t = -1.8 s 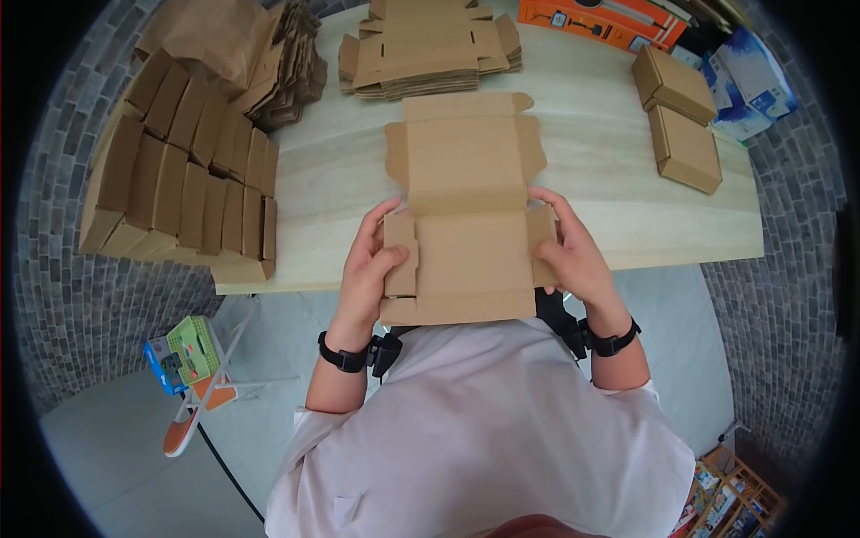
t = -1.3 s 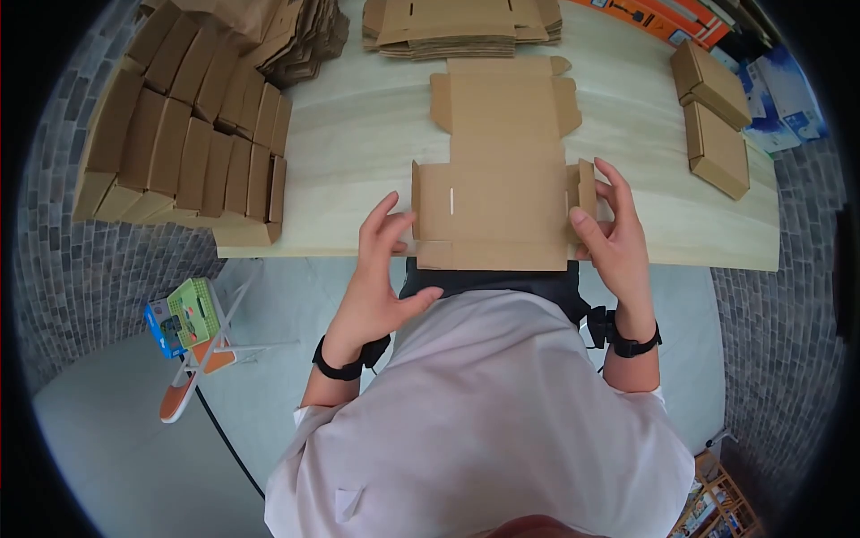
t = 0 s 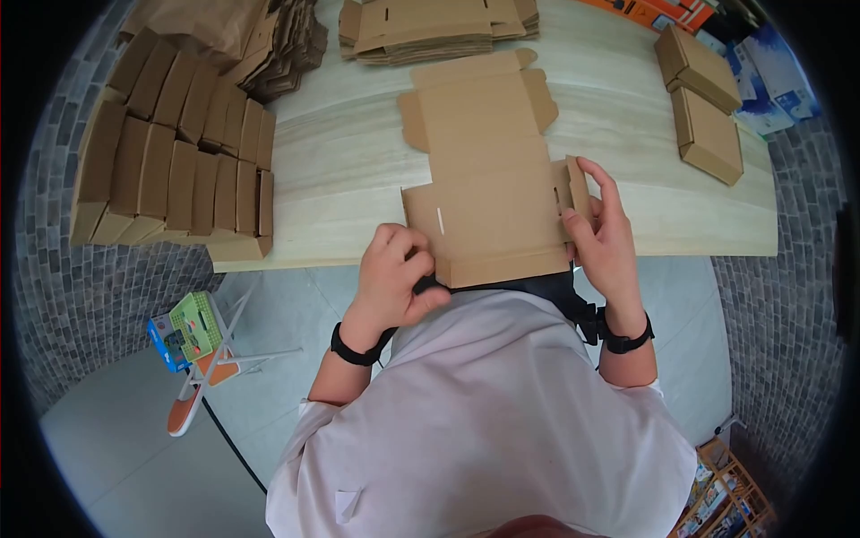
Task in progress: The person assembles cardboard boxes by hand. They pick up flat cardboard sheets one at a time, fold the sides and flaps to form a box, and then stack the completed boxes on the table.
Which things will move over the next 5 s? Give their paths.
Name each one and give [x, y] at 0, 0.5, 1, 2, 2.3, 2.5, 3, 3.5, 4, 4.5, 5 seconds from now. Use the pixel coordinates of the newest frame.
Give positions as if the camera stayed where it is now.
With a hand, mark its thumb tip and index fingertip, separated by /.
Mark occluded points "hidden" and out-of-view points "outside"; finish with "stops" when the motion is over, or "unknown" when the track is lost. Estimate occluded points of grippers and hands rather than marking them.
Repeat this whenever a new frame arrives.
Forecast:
brown cardboard mailer box: [490, 178] [486, 169] [489, 163] [494, 159] [492, 159] [490, 163] [485, 167] [483, 180] [474, 171] [478, 205] [482, 207]
left hand: [450, 274]/[421, 267] [457, 265]/[427, 256] [443, 242]/[388, 188] [446, 247]/[451, 214] [449, 247]/[448, 222] [457, 249]/[451, 232] [429, 228]/[402, 167] [422, 232]/[407, 174] [420, 205]/[406, 154] [428, 211]/[431, 155] [433, 193]/[435, 155]
right hand: [569, 214]/[580, 165] [566, 217]/[576, 168] [564, 217]/[577, 166] [560, 222]/[576, 167] [555, 220]/[574, 166] [551, 217]/[569, 169] [567, 220]/[573, 160] [574, 221]/[571, 165] [554, 213]/[552, 148] [519, 208]/[533, 141] [538, 203]/[528, 143]

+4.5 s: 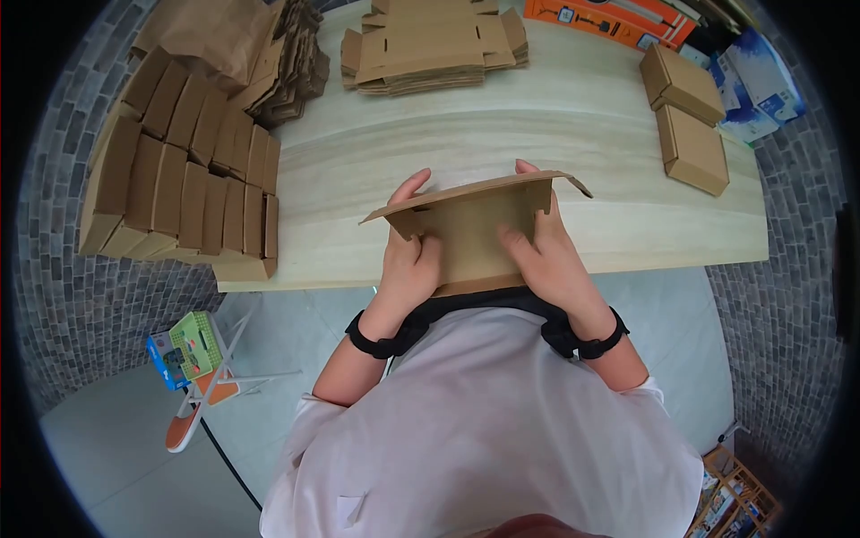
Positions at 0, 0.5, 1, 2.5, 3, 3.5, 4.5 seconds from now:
brown cardboard mailer box: [473, 229] [478, 230] [488, 260] [478, 215] [476, 229] [471, 235] [463, 237]
left hand: [427, 236]/[429, 183] [431, 218]/[433, 182] [458, 276]/[453, 215] [410, 219]/[409, 182] [413, 236]/[405, 199] [425, 259]/[394, 217] [417, 264]/[386, 220]
right hand: [512, 231]/[523, 168] [529, 226]/[519, 170] [501, 251]/[510, 203] [523, 222]/[538, 168] [547, 224]/[550, 203] [557, 207]/[556, 224] [538, 210]/[547, 228]

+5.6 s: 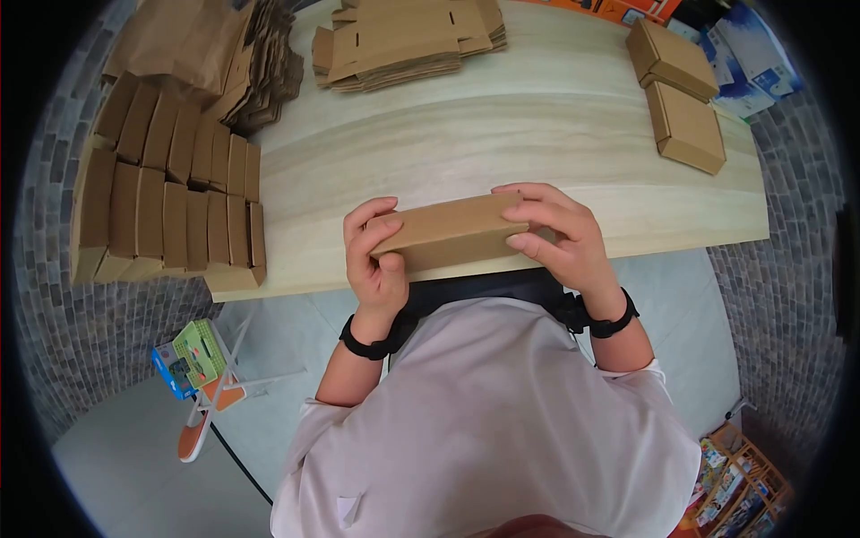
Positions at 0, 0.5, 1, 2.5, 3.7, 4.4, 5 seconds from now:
brown cardboard mailer box: [450, 230] [448, 222] [464, 206] [692, 114] stops
brown cardboard mailer box: [404, 31] [404, 31] [404, 31] [404, 31] [395, 5] [439, 178] [447, 182]
left hand: [399, 261]/[389, 222] [398, 256]/[395, 222] [409, 267]/[394, 222] [496, 100]/[494, 71] [311, 47]/[294, 30] [354, 249]/[334, 206] [400, 267]/[376, 246]
right hand: [511, 242]/[503, 212] [527, 239]/[517, 210] [529, 237]/[532, 188] [633, 125]/[621, 102] outside/[506, 4] [559, 203]/[564, 188] [556, 211]/[562, 205]

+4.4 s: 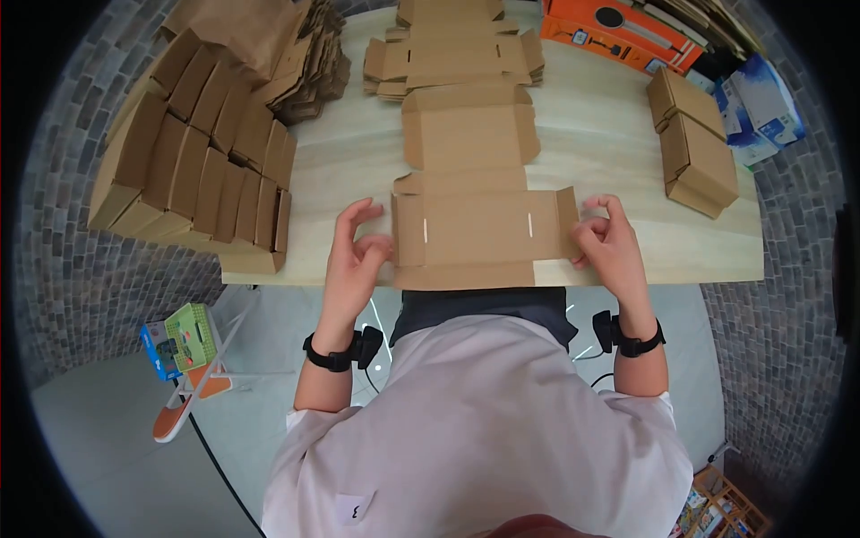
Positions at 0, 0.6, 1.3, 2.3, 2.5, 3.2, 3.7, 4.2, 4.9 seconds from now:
brown cardboard mailer box: [473, 192] [478, 198] [479, 206] [479, 198] [479, 199] [478, 197] [477, 233] [475, 230] [481, 255]
left hand: [383, 247]/[369, 204] [423, 271]/[404, 247] [446, 303]/[409, 286] [415, 256]/[398, 207] [421, 258]/[409, 207] [414, 257]/[401, 197] [419, 248]/[410, 219] [419, 241]/[416, 191] [449, 241]/[435, 192]
right hand: [576, 228]/[581, 215] [572, 236]/[577, 231] [570, 244]/[559, 231] [545, 225]/[532, 195] [540, 228]/[529, 193] [541, 229]/[525, 192] [534, 230]/[522, 201] [539, 211]/[551, 171] [515, 231]/[536, 172]

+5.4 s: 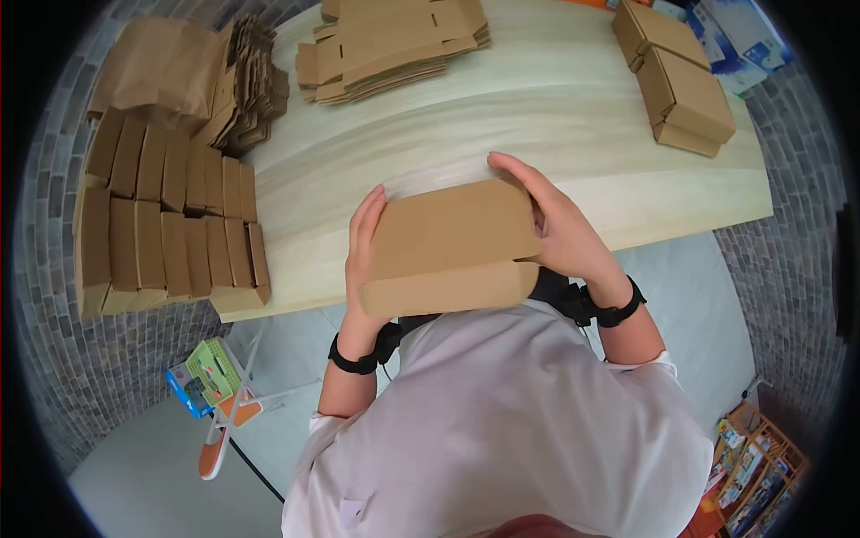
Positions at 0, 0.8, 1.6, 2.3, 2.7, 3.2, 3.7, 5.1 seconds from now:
brown cardboard mailer box: [450, 245] [466, 263] [442, 222] [440, 220] [438, 223] [437, 220] [442, 224] [669, 24]
left hand: [421, 247]/[388, 194] [430, 295]/[425, 236] [399, 233]/[369, 188] [362, 267]/[377, 201] [354, 265]/[376, 208] [369, 266]/[393, 232] [388, 261]/[368, 227] [543, 73]/[544, 39]
right hand: [504, 235]/[495, 159] [505, 250]/[489, 192] [485, 238]/[499, 156] [523, 210]/[490, 172] [515, 214]/[489, 182] [512, 222]/[492, 201] [517, 239]/[514, 185] [659, 85]/[645, 46]

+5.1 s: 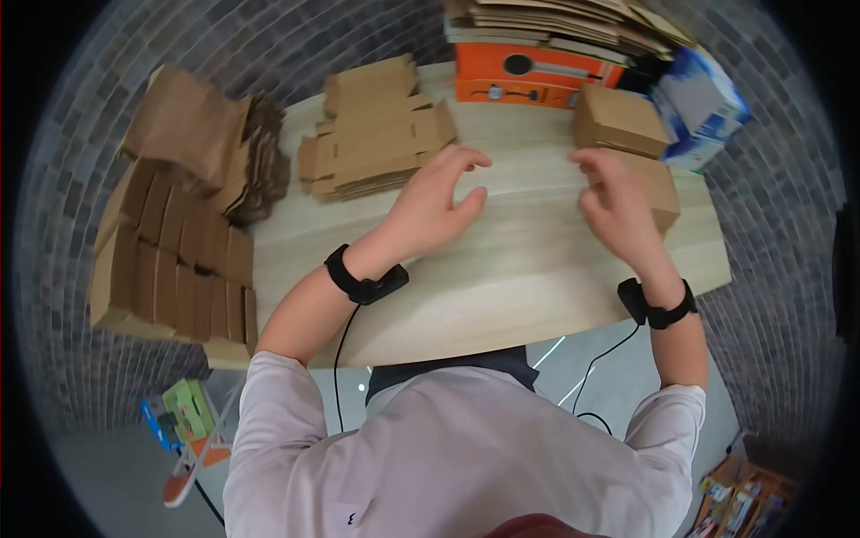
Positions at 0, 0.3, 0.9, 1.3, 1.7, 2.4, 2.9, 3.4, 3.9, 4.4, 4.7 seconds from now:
brown cardboard mailer box: [376, 128] [376, 128] [376, 128] [377, 120] [386, 214] [403, 263] [401, 271] [401, 296] [402, 296] [408, 323] [405, 299]
left hand: [482, 195]/[487, 164] [349, 176]/[342, 154] [316, 183]/[301, 159] [311, 157]/[304, 150] [274, 264]/[270, 267] [338, 309]/[330, 290] [352, 314]/[346, 289] [351, 333]/[341, 288] [348, 328]/[345, 291] [350, 329]/[356, 308] [356, 333]/[359, 300]
right hand: [588, 192]/[578, 157] [468, 168]/[465, 140] [434, 154]/[434, 133] [440, 120]/[453, 116] [469, 219]/[459, 211] [457, 295]/[478, 263] [478, 307]/[462, 283] [478, 305]/[466, 270] [468, 313]/[448, 279] [457, 315]/[459, 280] [438, 315]/[459, 270]

